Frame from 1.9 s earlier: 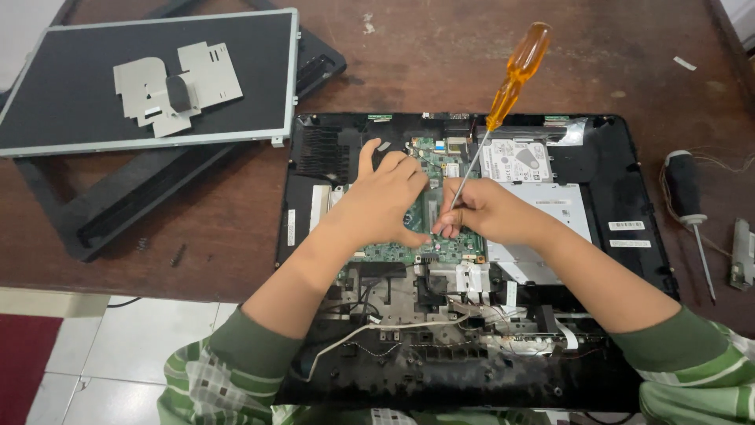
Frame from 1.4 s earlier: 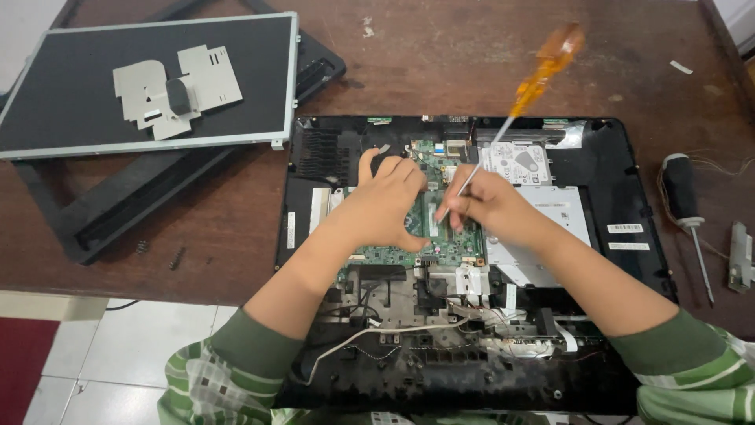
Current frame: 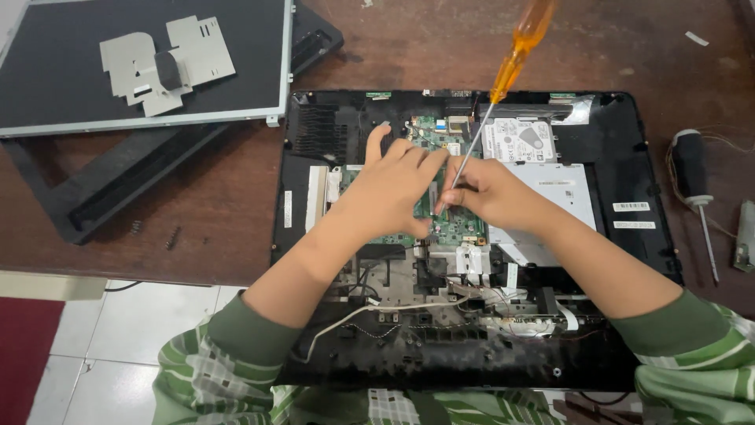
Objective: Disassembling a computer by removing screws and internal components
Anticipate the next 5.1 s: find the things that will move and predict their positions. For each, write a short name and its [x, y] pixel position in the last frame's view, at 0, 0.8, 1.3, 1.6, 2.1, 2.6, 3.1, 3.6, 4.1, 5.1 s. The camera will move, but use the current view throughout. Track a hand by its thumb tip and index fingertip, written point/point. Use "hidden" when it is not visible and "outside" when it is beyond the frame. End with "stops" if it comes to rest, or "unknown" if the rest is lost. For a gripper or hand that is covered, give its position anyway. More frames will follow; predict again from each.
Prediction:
orange-handled screwdriver: [495, 99] [508, 101] [542, 94] [547, 91] [553, 92] [563, 96] [570, 97] [566, 96] [570, 98] [557, 101]
green RAM module: [432, 197] [432, 197] [431, 201] [429, 200] [428, 201] [415, 195] [416, 197] [419, 198] [417, 199] [411, 189]
left hand: [427, 223]/[442, 156] [425, 221]/[443, 156] [423, 228]/[429, 165] [421, 227]/[418, 173] [421, 225]/[414, 171] [407, 219]/[405, 167] [426, 220]/[425, 171] [434, 223]/[424, 172] [428, 220]/[424, 176] [419, 218]/[402, 163]
right hand: [438, 198]/[441, 196] [439, 194]/[443, 195] [452, 168]/[452, 173] [453, 165]/[455, 168] [456, 159]/[457, 162] [460, 149]/[460, 157] [465, 145]/[465, 150] [460, 146]/[467, 153] [462, 148]/[463, 152] [462, 144]/[470, 149]

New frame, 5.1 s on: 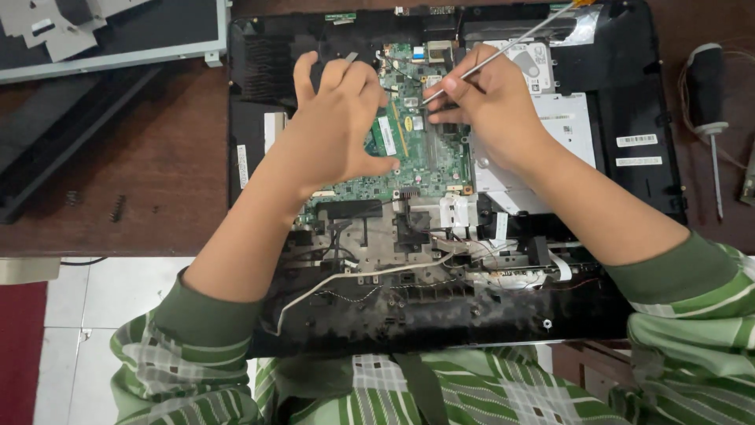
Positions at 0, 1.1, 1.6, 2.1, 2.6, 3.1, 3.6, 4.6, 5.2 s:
orange-handled screwdriver: [562, 11] [570, 2] [555, 174] outside [716, 240] hidden hidden [554, 339] [523, 240]
green RAM module: [388, 135] [398, 78] [405, 82] [736, 62] outside outside stops
left hand: [398, 168]/[377, 104] [416, 123]/[378, 1] [415, 128]/[393, 0] [402, 149]/[403, 55] [392, 131]/[374, 62] [321, 85]/[320, 67] [373, 126]/[366, 58] [393, 116]/[418, 81] [372, 78]/[385, 49]
right hand: [445, 75]/[455, 81] [440, 82]/[447, 86] [427, 115]/[429, 144] outside/[719, 142] outside outside outside [519, 271]/[541, 262] [488, 189]/[495, 168]

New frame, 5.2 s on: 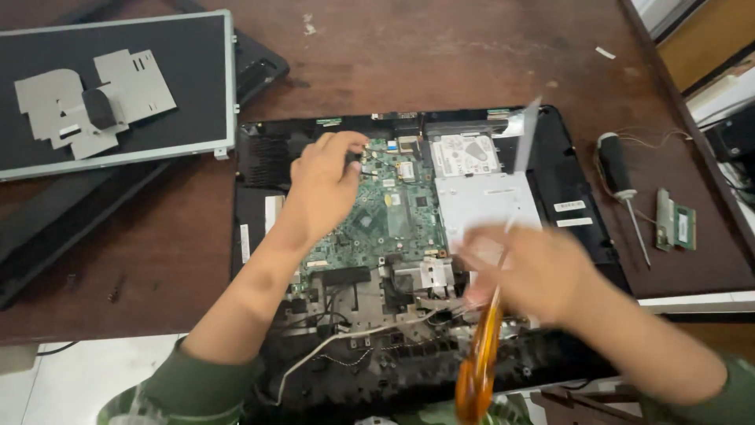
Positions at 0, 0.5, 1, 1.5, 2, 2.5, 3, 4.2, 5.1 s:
orange-handled screwdriver: [495, 301] [510, 131] [485, 130] [399, 101] [395, 105] [409, 109] [436, 103] [481, 90] [478, 80]
left hand: [355, 169]/[365, 147] [363, 172]/[364, 168] [360, 170]/[367, 175] [359, 174]/[367, 169] [361, 169]/[365, 166] [366, 174]/[364, 174] [360, 163]/[350, 172] [358, 162]/[353, 162] [364, 161]/[357, 168]
right hand: [460, 258]/[464, 239] [497, 121]/[467, 140] [448, 141]/[435, 152] [379, 143]/[384, 147] [381, 145]/[385, 150] [390, 133]/[393, 141] stops

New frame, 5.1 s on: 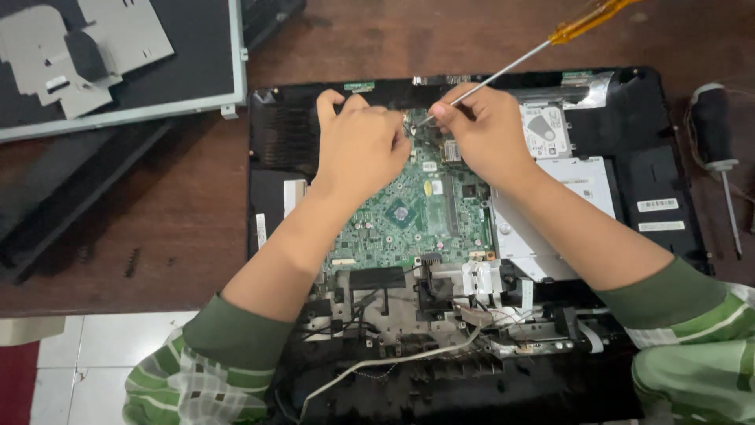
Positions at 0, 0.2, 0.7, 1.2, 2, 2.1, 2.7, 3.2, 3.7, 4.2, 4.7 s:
orange-handled screwdriver: [556, 39] [553, 40] [585, 53] [596, 62] [553, 48] [532, 49] [528, 52] [531, 51] [525, 46] [586, 50] [535, 59]
left hand: [397, 138]/[388, 147] [391, 129]/[385, 147] [382, 137]/[368, 159] [372, 130]/[399, 116] [386, 130]/[394, 116] stops
right hand: [435, 102]/[436, 115] [434, 106]/[437, 121] [446, 90]/[441, 106] [457, 85]/[449, 97] [461, 88]/[454, 99] [463, 91]/[459, 100] [465, 93]/[465, 103] [462, 88]/[454, 96] [461, 91]/[462, 106] [466, 84]/[472, 110] [463, 89]/[466, 108]

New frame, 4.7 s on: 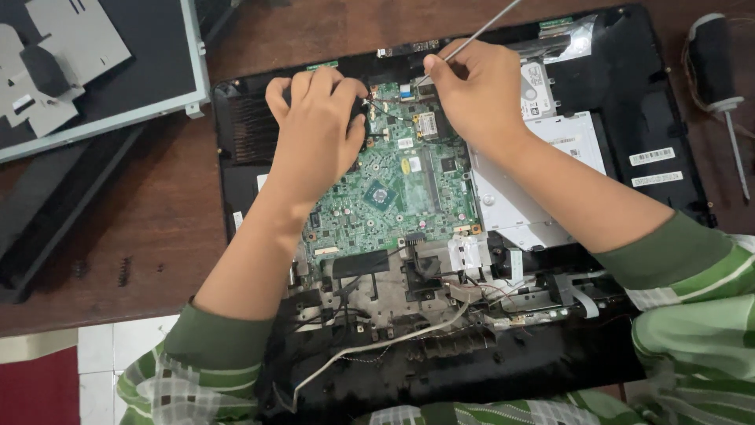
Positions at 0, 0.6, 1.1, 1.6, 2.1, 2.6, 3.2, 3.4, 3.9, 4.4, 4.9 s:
orange-handled screwdriver: [501, 14] [539, 19] [495, 35] [477, 43] [475, 41] [508, 4] outside outside outside outside [478, 17]
left hand: [356, 116]/[362, 97] [357, 116]/[361, 96] [355, 119]/[359, 98] [354, 118]/[359, 100] [355, 118]/[359, 98] [352, 119]/[360, 97] [397, 127]/[399, 123] [402, 127]/[395, 123] [399, 127]/[392, 124] [386, 112]/[390, 117] [416, 131]/[423, 132]
right hand: [429, 58]/[435, 77] [416, 62]/[417, 73] [429, 51]/[427, 73] [427, 56]/[437, 81] [428, 53]/[433, 74] [432, 49]/[439, 77] [422, 69]/[427, 90] [419, 67]/[424, 89] [433, 54]/[431, 79] [432, 58]/[432, 82] [440, 48]/[441, 76]

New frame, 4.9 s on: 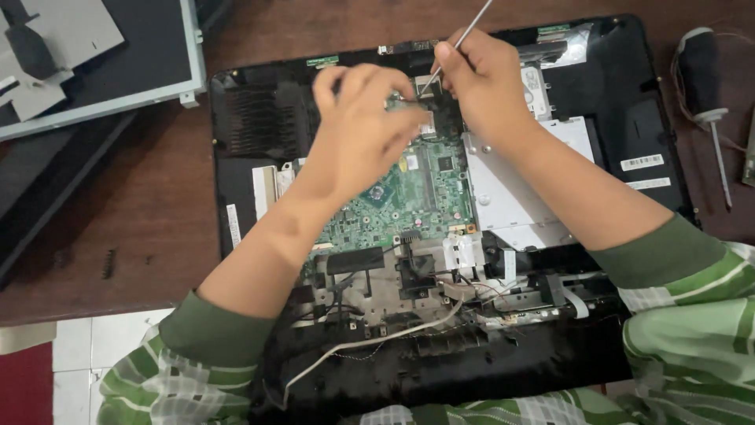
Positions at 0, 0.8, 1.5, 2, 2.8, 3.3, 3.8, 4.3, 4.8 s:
orange-handled screwdriver: [479, 17] [461, 39] [434, 56] [428, 45] [426, 51] [438, 11] [427, 16] [441, 15] [427, 28]
left hand: [415, 126]/[422, 127] [416, 117]/[422, 117] [395, 100]/[395, 102] unknown
right hand: [441, 46]/[441, 73] [436, 43]/[442, 74] [408, 88]/[427, 109] [402, 89]/[432, 108] [406, 106]/[419, 113] [419, 114]/[420, 113] [407, 115]/[416, 117] [415, 118]/[417, 114] [413, 112]/[417, 106]

